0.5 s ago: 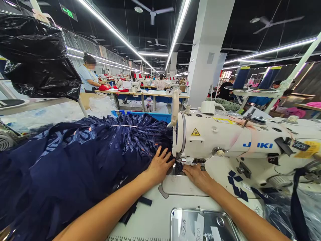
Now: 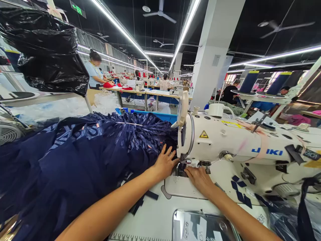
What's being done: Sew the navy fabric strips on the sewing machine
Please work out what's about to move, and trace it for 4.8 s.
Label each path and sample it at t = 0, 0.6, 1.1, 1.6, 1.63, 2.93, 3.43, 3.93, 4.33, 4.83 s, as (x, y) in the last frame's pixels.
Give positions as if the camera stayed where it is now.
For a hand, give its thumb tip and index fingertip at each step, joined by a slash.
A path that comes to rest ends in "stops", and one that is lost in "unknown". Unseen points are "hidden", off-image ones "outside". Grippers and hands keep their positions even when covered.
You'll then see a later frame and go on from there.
navy garment piece with straps: (177, 165) (177, 163) (178, 165) (172, 162) (172, 162) (174, 147) hidden hidden hidden hidden
navy garment piece with straps: hidden hidden hidden (130, 199) (130, 199) (157, 209) (154, 212) (150, 217) (146, 228) (158, 173)
small navy fabric tab: hidden hidden hidden hidden hidden hidden hidden hidden (226, 185) (196, 184)
left hand: (173, 166)/(178, 160) (172, 165)/(179, 161) (173, 163)/(178, 163) (137, 158)/(148, 153) (133, 156)/(146, 149) (160, 216)/(160, 219) unknown
right hand: (186, 169)/(185, 171) (186, 168)/(183, 167) (189, 168)/(188, 172) (196, 172)/(187, 173) (196, 172)/(186, 172) (158, 141)/(158, 139) (178, 192)/(174, 174) (219, 180)/(215, 173) (232, 191)/(226, 194) (199, 185)/(197, 187)

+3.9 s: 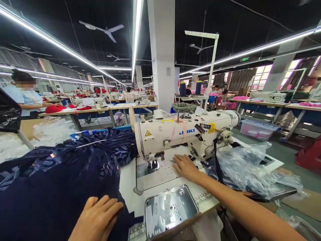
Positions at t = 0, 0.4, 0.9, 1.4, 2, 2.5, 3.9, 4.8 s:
navy garment piece with straps: (120, 218) (117, 226) (129, 182) (129, 184) (130, 184) stops
small navy fabric tab: hidden (182, 167) (162, 176) (152, 179) (151, 177) (150, 177) stops
left hand: (113, 211)/(121, 212) (137, 198)/(133, 208) (149, 183)/(153, 185) (147, 198)/(153, 189) (149, 196)/(152, 192) (147, 196)/(151, 191) (150, 189)/(155, 183) (152, 192)/(154, 186)
right hand: (176, 165)/(174, 162) (185, 169)/(184, 173) (164, 176)/(163, 178) (154, 176)/(156, 181) (153, 174)/(156, 178) (153, 173)/(154, 178) (157, 176)/(151, 179) (154, 173)/(154, 178)

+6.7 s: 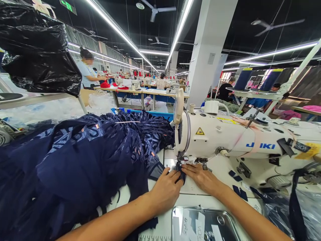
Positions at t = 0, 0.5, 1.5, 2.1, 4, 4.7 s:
navy garment piece with straps: (156, 171) (157, 171) (151, 163) (153, 164) (167, 155) (169, 156)
small navy fabric tab: (183, 175) (182, 172) (179, 169) (180, 169) (180, 166) (179, 165)
left hand: (179, 187)/(182, 184) (179, 184)/(182, 180) (173, 174)/(176, 175) (171, 179)/(179, 176) (168, 168)/(174, 162) (170, 165)/(175, 163)
right hand: (192, 173)/(181, 170) (193, 172)/(181, 168) (185, 175)/(179, 174) (187, 176)/(180, 175) (187, 167)/(184, 168) (184, 168)/(183, 169)

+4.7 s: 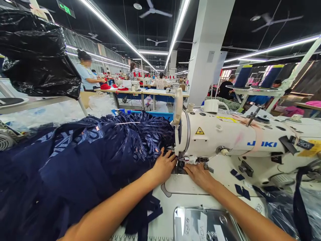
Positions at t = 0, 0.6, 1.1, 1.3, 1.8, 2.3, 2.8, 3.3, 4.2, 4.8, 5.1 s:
navy garment piece with straps: hidden (145, 217) (143, 209) (142, 211) (158, 198) (159, 182) (166, 185) (166, 185) (166, 185) (168, 184) (160, 180)
small navy fabric tab: hidden hidden hidden hidden (239, 186) (232, 181) (202, 179) stops
left hand: (171, 166)/(176, 163) (170, 172)/(174, 170) (147, 177)/(145, 181) (147, 176)/(153, 175) (161, 194)/(156, 202) (188, 188)/(179, 191) (172, 164)/(173, 156) (176, 169)/(176, 156) (162, 155)/(166, 152) (165, 173)/(168, 177) (182, 186)/(181, 187)
right hand: (185, 167)/(184, 168) (186, 166)/(184, 166) (195, 173)/(188, 171) (213, 177)/(206, 176) (245, 187)/(242, 194) (243, 186)/(236, 191) (210, 181)/(207, 188) (209, 182)/(208, 191) (208, 183)/(207, 189) (210, 181)/(207, 190) (208, 180)/(202, 181)

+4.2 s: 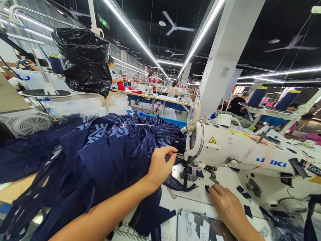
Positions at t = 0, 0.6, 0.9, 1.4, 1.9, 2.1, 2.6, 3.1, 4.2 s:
navy garment piece with straps: (173, 183) (176, 183) (167, 179) (167, 177) (166, 178) (165, 178) (166, 178) (165, 178) (164, 174)
small navy fabric tab: (207, 188) (208, 188) (207, 187) (198, 184) (189, 183) (188, 181) (188, 179) (187, 179) (189, 175)
left hand: (174, 155)/(178, 153) (175, 173)/(177, 177) (188, 189)/(187, 190) (185, 183)/(188, 189) (181, 196)/(187, 195) (182, 197)/(187, 194) (182, 195)/(186, 193) (183, 194)/(188, 190) (185, 184)/(188, 183)
right hand: (213, 191)/(211, 198) (215, 190)/(212, 198) (213, 188)/(207, 188) (201, 185)/(200, 187) (197, 179)/(194, 183) (192, 177)/(191, 182) (191, 179)/(191, 183) (193, 184)/(187, 182) (199, 180)/(188, 174)

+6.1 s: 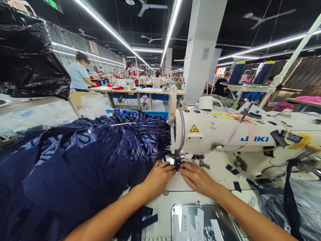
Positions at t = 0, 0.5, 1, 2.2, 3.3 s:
navy garment piece with straps: (149, 169) (157, 161) (166, 156) (171, 160) (154, 165)
left hand: (167, 177)/(177, 173) (164, 172)/(176, 171) (168, 169)/(168, 165) (170, 164)/(172, 162) (125, 184)/(129, 185)
right hand: (184, 174)/(178, 174) (184, 173)/(178, 169) (183, 161)/(179, 163) (182, 165)/(181, 166) (183, 174)/(179, 179)

